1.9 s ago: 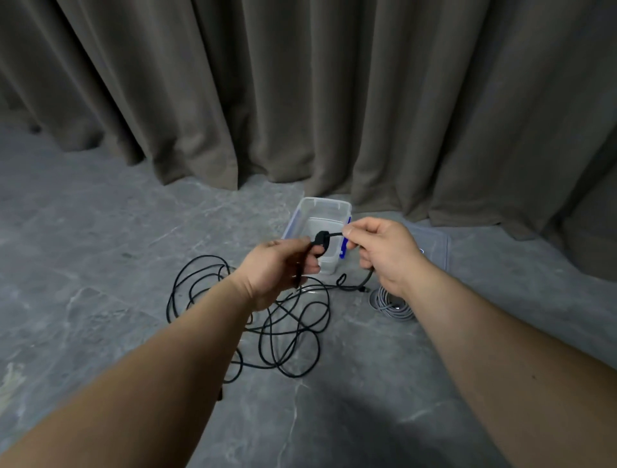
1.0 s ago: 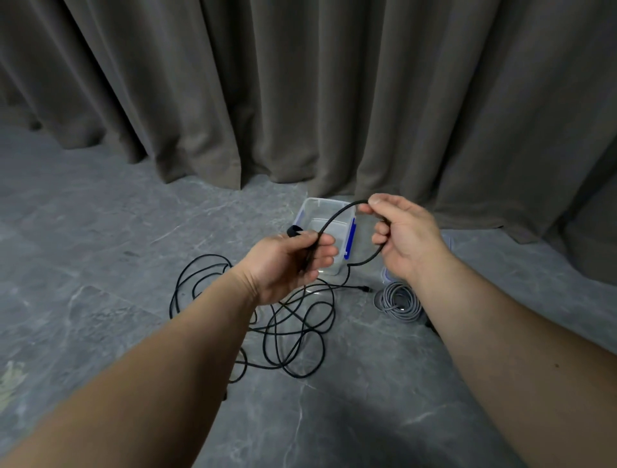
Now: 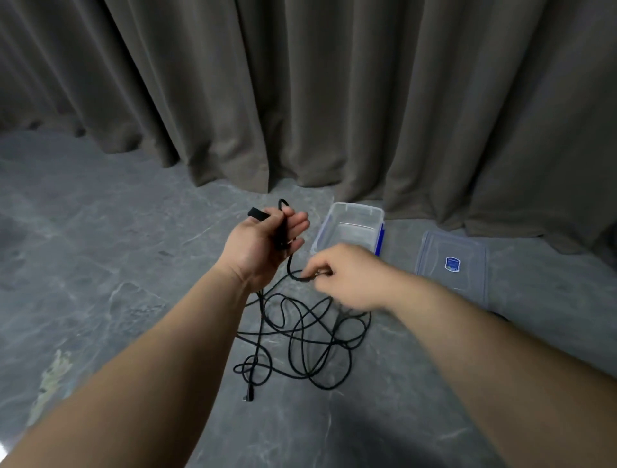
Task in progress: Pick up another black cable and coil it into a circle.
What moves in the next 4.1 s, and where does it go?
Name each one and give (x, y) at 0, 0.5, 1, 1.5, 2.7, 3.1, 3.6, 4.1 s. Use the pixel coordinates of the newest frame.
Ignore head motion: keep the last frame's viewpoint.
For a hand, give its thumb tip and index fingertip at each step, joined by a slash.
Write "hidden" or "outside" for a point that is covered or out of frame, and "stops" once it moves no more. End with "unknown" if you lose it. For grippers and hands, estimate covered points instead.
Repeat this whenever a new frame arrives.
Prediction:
black cable with strap: (285, 241) (315, 245) (298, 214) (313, 246) (340, 231) (338, 239) (332, 239) (287, 209)
left hand: (282, 213)/(291, 211) (313, 241)/(337, 248) (285, 199)/(299, 188) (314, 230)/(332, 230) (336, 222)/(366, 219) (335, 227)/(361, 225) (331, 211)/(342, 220) (278, 195)/(293, 186)
right hand: (312, 276)/(295, 277) (329, 223)/(340, 221) (335, 272)/(316, 231) (323, 245)/(318, 242) (361, 202)/(354, 227) (361, 224)/(347, 214) (354, 216)/(343, 221) (338, 268)/(330, 268)

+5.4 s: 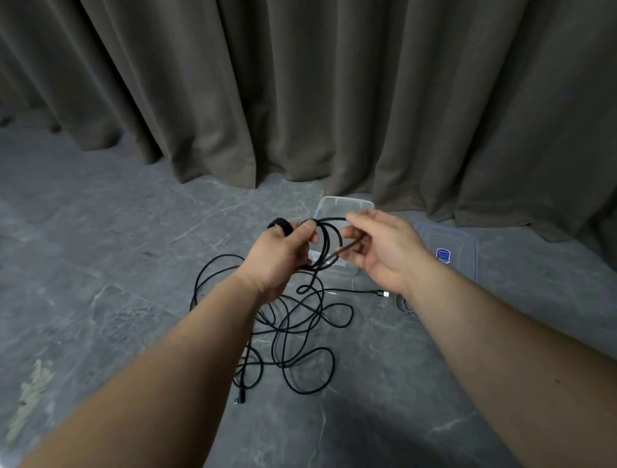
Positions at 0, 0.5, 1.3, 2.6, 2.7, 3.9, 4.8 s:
black cable with strap: (324, 241) (297, 229) (255, 208) (266, 219) (245, 215) (269, 216) (330, 242)
left hand: (310, 224)/(315, 241) (271, 208)/(278, 221) (230, 198)/(244, 190) (242, 214)/(246, 221) (225, 215)/(227, 218) (248, 206)/(257, 214) (304, 212)/(314, 238)
right hand: (343, 215)/(351, 217) (352, 231)/(358, 234) (348, 258)/(351, 259) (362, 238)/(363, 239) (355, 249)/(362, 245) (343, 228)/(339, 239) (328, 215)/(350, 219)

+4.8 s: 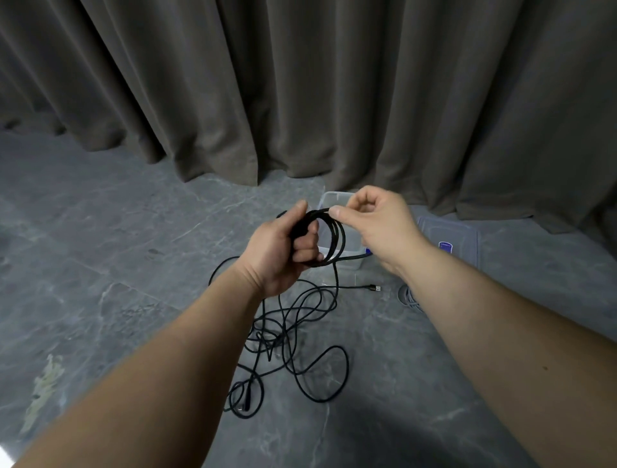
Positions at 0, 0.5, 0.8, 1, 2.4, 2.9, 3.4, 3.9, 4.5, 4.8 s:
black cable with strap: (330, 234) (306, 216) (314, 225) (286, 216) (300, 226) (322, 233) (314, 227) (327, 227) (320, 213) (324, 218)
left hand: (304, 205)/(314, 230) (280, 191)/(282, 210) (289, 200)/(292, 218) (259, 195)/(267, 210) (284, 209)/(279, 225) (320, 233)/(316, 233) (304, 194)/(312, 221) (299, 214)/(318, 214) (319, 207)/(318, 220) (310, 203)/(318, 213)
right hand: (328, 207)/(349, 210) (319, 240)/(322, 233) (340, 209)/(341, 210) (341, 250)/(341, 238) (344, 233)/(329, 237) (335, 204)/(336, 213) (328, 214)/(315, 206) (352, 214)/(339, 223) (341, 210)/(327, 202) (331, 225)/(330, 177)

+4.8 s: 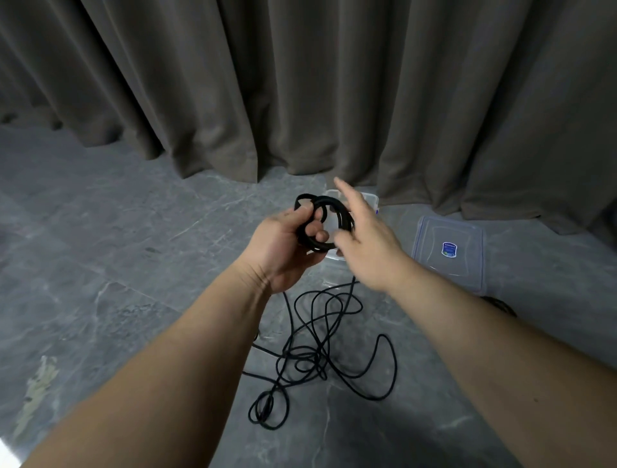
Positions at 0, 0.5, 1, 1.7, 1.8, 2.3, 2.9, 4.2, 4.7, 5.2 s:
black cable with strap: (326, 220) (326, 234) (301, 203) (263, 205) (267, 205) (196, 121) hidden hidden hidden hidden
left hand: (311, 204)/(320, 215) (324, 208)/(335, 223) (283, 184)/(280, 196) (243, 188)/(244, 200) (248, 186)/(249, 198) (182, 118)/(181, 125) unknown
right hand: (333, 227)/(332, 177) (308, 261)/(326, 193) (328, 266)/(327, 238) (325, 213)/(315, 218) (306, 213)/(298, 223) (244, 70)/(227, 80) unknown

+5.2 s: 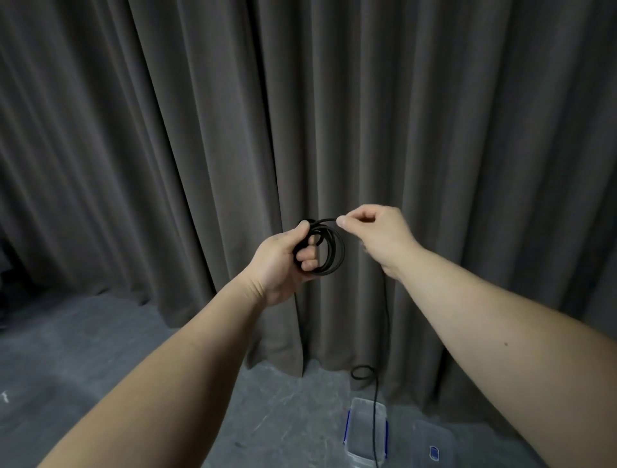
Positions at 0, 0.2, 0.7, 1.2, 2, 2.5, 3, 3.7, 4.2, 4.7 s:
black cable with strap: (324, 245) (325, 237) (338, 224) (352, 214) (354, 219) (350, 217) (363, 215) (289, 185) (326, 226) (315, 209)
left hand: (308, 221)/(313, 242) (310, 214)/(316, 232) (325, 207)/(330, 218) (342, 204)/(357, 206) (353, 204)/(371, 211) (338, 193)/(339, 207) (367, 201)/(359, 217) (272, 174)/(277, 177) (317, 206)/(327, 222) (290, 182)/(296, 201)
right hand: (337, 217)/(341, 224) (340, 209)/(327, 215) (346, 213)/(343, 197) (369, 179)/(360, 209) (373, 184)/(361, 212) (363, 199)/(354, 183) (378, 204)/(358, 193) (366, 257)/(364, 256) (323, 211)/(322, 216) (361, 233)/(360, 225)

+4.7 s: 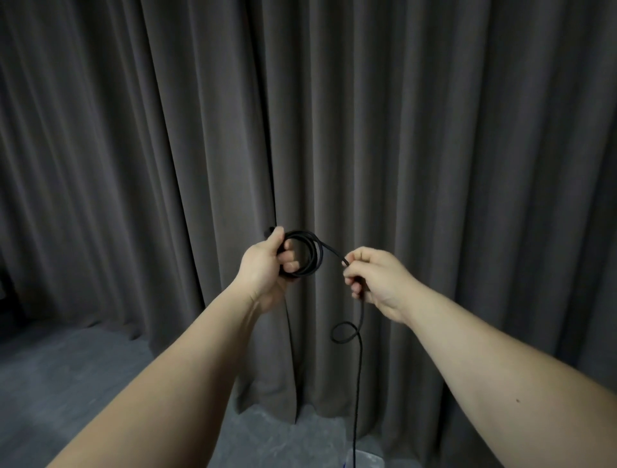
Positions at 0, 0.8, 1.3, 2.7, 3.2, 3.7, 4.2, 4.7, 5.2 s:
black cable with strap: (305, 253) (296, 253) (312, 259) (318, 260) (317, 257) (314, 261) (320, 253) (321, 256) (326, 257)
left hand: (283, 228)/(288, 245) (276, 232)/(280, 251) (292, 239)/(300, 262) (303, 234)/(309, 260) (315, 248)/(299, 262) (307, 244)/(296, 261) (305, 218)/(311, 248) (311, 233)/(297, 254) (318, 236)/(310, 256)
right hand: (347, 275)/(345, 268) (341, 264)/(340, 272) (327, 257)/(334, 248) (326, 242)/(328, 248) (324, 245)/(342, 257) (326, 256)/(354, 262) (336, 243)/(330, 258) (333, 241)/(337, 255) (333, 243)/(325, 245)

